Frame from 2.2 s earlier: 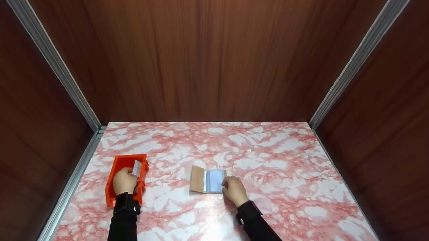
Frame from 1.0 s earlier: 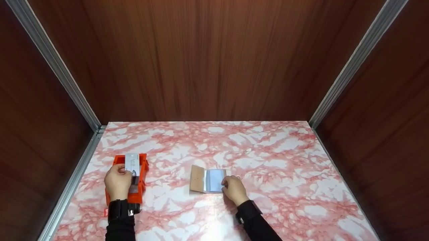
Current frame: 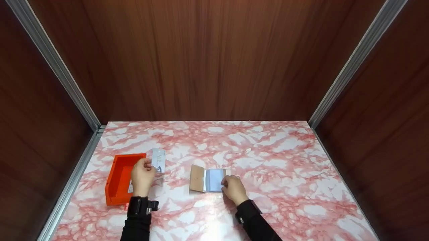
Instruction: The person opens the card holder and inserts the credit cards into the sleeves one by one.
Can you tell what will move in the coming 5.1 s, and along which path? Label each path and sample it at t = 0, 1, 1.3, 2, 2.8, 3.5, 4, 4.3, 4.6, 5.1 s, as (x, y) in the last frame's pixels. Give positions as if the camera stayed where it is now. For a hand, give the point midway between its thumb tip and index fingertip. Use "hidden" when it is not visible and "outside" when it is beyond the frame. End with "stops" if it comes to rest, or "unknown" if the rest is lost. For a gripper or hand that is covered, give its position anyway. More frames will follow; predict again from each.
light gray printed credit card: (159, 161) (185, 166) (190, 169) (198, 176) (202, 179) (202, 180) (203, 180) (204, 180) stops
left hand: (155, 163) (181, 169) (187, 171) (195, 177) (199, 180) (200, 179) (201, 179) stops

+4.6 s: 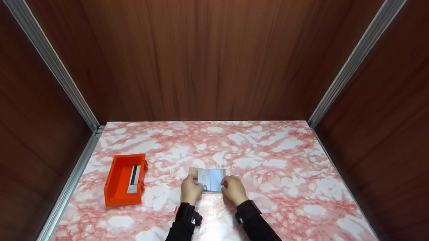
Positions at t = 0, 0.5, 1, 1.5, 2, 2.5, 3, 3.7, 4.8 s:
light gray printed credit card: (204, 180) (206, 180) (208, 179) (211, 180) stops
left hand: (201, 180) (204, 180) (205, 179) (208, 179) (210, 179) (211, 179) (212, 179) (210, 178) (194, 172)

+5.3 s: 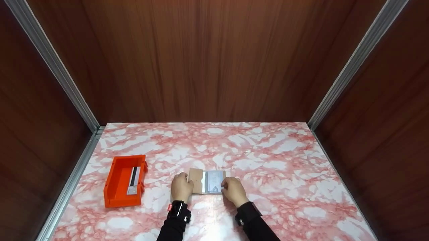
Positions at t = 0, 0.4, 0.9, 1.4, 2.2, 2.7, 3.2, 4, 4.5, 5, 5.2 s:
right hand: (227, 186) (227, 185) (227, 186) (226, 186) (227, 186) (225, 181) (226, 173) (224, 170) stops

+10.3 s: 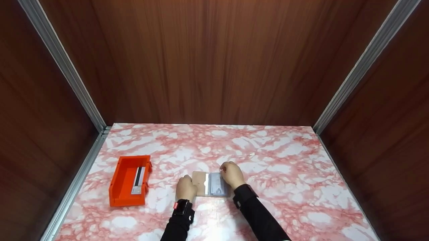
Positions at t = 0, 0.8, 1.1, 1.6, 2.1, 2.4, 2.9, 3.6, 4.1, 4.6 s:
light gray printed credit card: (217, 183) (217, 183) (217, 183) (216, 184) (214, 185) (214, 185) (212, 185) (213, 183) (210, 182) (207, 183)
right hand: (225, 168) (225, 169) (225, 169) (225, 169) (225, 170) (224, 172) (225, 173) (222, 170) (216, 166) (211, 166)

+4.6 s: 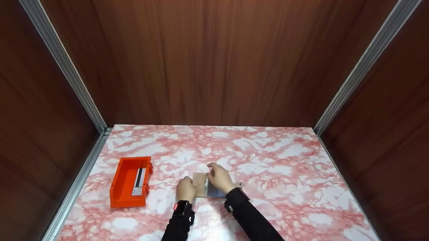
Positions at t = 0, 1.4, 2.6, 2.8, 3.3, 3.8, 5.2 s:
right hand: (212, 167) (218, 170) (231, 176) (232, 179) (233, 183) stops

